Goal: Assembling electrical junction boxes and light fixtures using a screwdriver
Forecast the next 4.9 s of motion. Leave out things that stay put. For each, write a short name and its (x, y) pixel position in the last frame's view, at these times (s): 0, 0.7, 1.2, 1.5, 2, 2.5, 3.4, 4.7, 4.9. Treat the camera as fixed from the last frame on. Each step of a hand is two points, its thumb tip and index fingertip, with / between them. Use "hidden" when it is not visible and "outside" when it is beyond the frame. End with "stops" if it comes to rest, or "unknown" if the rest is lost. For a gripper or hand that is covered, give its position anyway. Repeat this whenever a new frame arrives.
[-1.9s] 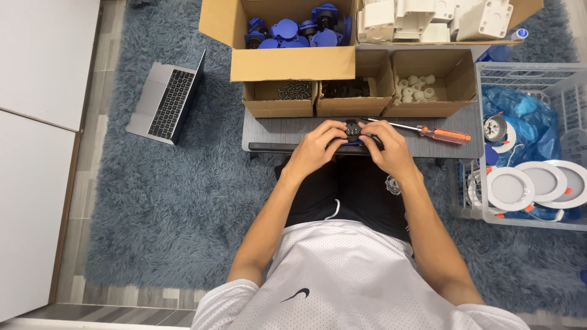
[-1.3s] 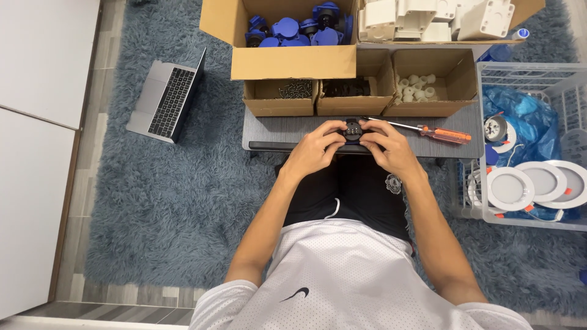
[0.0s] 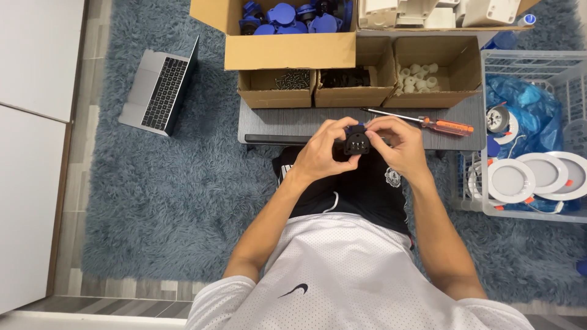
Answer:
black socket with blue cap: (356, 141) (357, 148) (361, 144) (358, 137) (343, 122) (336, 121) (326, 114) (344, 115) (344, 115)
white junction box: (413, 11) (413, 11) (413, 11) (413, 11) outside (427, 0) (371, 128) (344, 125) (344, 125)
left hand: (359, 152)/(345, 141) (361, 158)/(344, 148) (350, 139)/(352, 133) (348, 134)/(347, 131) (329, 119)/(325, 127) (330, 129)/(321, 126) (336, 134)/(321, 93) (353, 132)/(342, 96) (353, 133)/(343, 97)
right hand: (367, 133)/(369, 130) (370, 139)/(371, 135) (372, 136)/(375, 133) (373, 125)/(375, 124) outside outside (376, 136)/(376, 107) (352, 139)/(351, 107) (351, 139)/(352, 107)

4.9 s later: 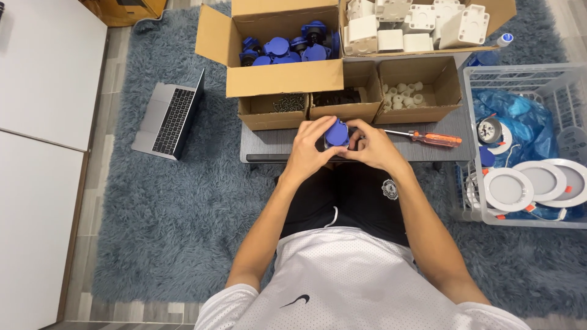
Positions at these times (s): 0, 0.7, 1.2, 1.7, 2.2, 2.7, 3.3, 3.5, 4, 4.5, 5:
white cable gland: hidden hidden hidden hidden hidden hidden (386, 132) (369, 136) (354, 141) stops
left hand: (346, 150)/(335, 117) (343, 143)/(339, 123) (344, 143)/(339, 126) (343, 141)/(339, 126) (338, 149)/(335, 125) (340, 151)/(339, 126) (341, 154)/(336, 127) (341, 154)/(335, 127) (340, 154)/(332, 128) stops
right hand: (346, 156)/(345, 126) (343, 157)/(345, 128) (346, 157)/(345, 129) (398, 100)/(394, 93) (400, 92)/(396, 88) (399, 97)/(395, 88) (380, 130)/(387, 119) (366, 142)/(368, 127) (356, 147)/(356, 135) (355, 147)/(354, 135) (351, 145)/(351, 137)

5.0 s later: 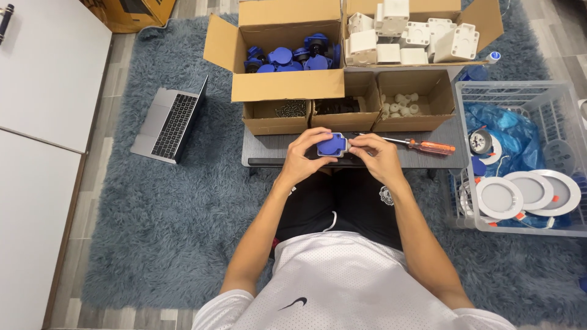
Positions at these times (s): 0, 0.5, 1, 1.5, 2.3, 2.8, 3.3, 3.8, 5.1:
orange-handled screwdriver: (415, 144) (415, 144) (415, 144) (415, 144) (415, 143) (424, 147) (356, 117) (316, 112) (369, 112)
left hand: (339, 160)/(333, 135) (342, 162)/(338, 140) (341, 159)/(334, 137) (341, 158)/(334, 136) (340, 155)/(333, 134) (339, 156)/(334, 134) (342, 156)/(336, 132) (341, 156)/(336, 136) (297, 121)/(284, 105)
right hand: (351, 149)/(351, 141) (355, 138)/(354, 142) (351, 141)/(352, 144) (360, 146)/(361, 141) (409, 149)/(418, 141) (439, 156)/(450, 145) (362, 123)/(378, 115) (313, 118)/(317, 110) (386, 114)/(402, 108)

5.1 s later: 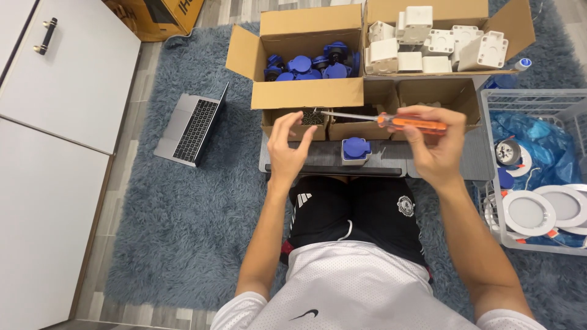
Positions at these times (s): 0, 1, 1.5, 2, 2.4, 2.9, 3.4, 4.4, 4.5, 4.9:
orange-handled screwdriver: (388, 121) (431, 133) (433, 134) (437, 131) (425, 123) (400, 116) (389, 121) (382, 120) stops
small dark screw: (316, 112) (330, 129) (331, 133) (343, 141) (368, 154) (366, 157) (365, 158) stops
left hand: (314, 128)/(302, 112) (330, 133)/(329, 124) (328, 135)/(331, 130) (339, 143)/(341, 138) (366, 163)/(358, 140) (367, 169)/(363, 142) (364, 166)/(361, 142) stops
right hand: (405, 123)/(423, 117) (474, 135)/(498, 126) (476, 136)/(503, 127) (466, 128)/(506, 104) (443, 113)/(474, 83) (402, 105)/(416, 68) (386, 115)/(392, 81) (381, 125)/(380, 72) (389, 125)/(382, 66) (373, 121)/(381, 73)

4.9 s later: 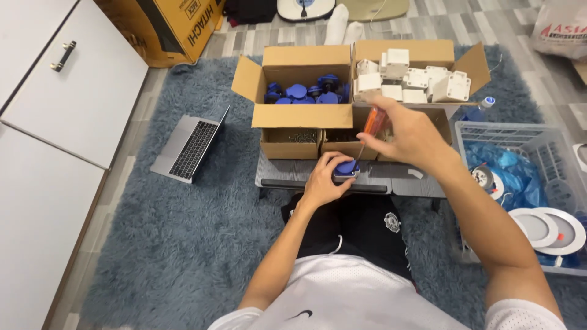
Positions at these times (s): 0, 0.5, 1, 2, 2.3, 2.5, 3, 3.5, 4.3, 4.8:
right hand: (362, 138)/(368, 97) (374, 142)/(356, 103) (360, 141)/(366, 108) (356, 138)/(362, 108) (368, 140)/(352, 106) (372, 143)/(353, 109) (355, 140)/(359, 109) (363, 146)/(353, 112) (372, 146)/(356, 112) (351, 143)/(359, 115)

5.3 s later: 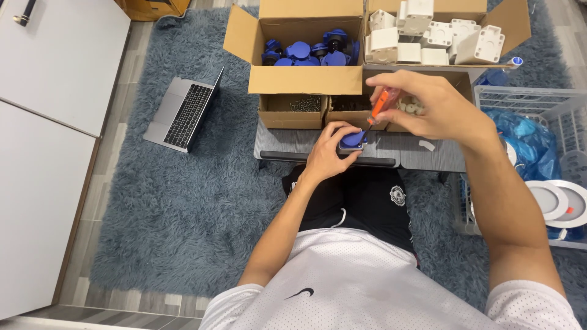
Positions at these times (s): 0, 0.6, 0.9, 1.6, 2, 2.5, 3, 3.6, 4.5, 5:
orange-handled screwdriver: (374, 116) (375, 115) (376, 112) (365, 105) (333, 110) (331, 107) (396, 118) (420, 141) (433, 137) (436, 102)
small dark screw: hidden hidden hidden hidden hidden hidden (328, 102) (329, 130) (343, 144) (380, 133)
left hand: (359, 152)/(359, 132) (358, 155)/(358, 131) (359, 155)/(359, 131) (360, 156)/(359, 131) (360, 157)/(353, 128) (360, 157)/(354, 129) (340, 148)/(332, 129) (326, 135)/(325, 126) (339, 150)/(340, 144) (370, 158)/(346, 134)
right hand: (380, 117)/(370, 85) (383, 117)/(367, 82) (367, 118)/(368, 77) (373, 106)/(403, 82) (331, 115)/(341, 104) (327, 112)/(335, 102) (417, 124)/(443, 121) (450, 145)/(478, 141) (467, 132)/(492, 119) (453, 86)/(484, 58)

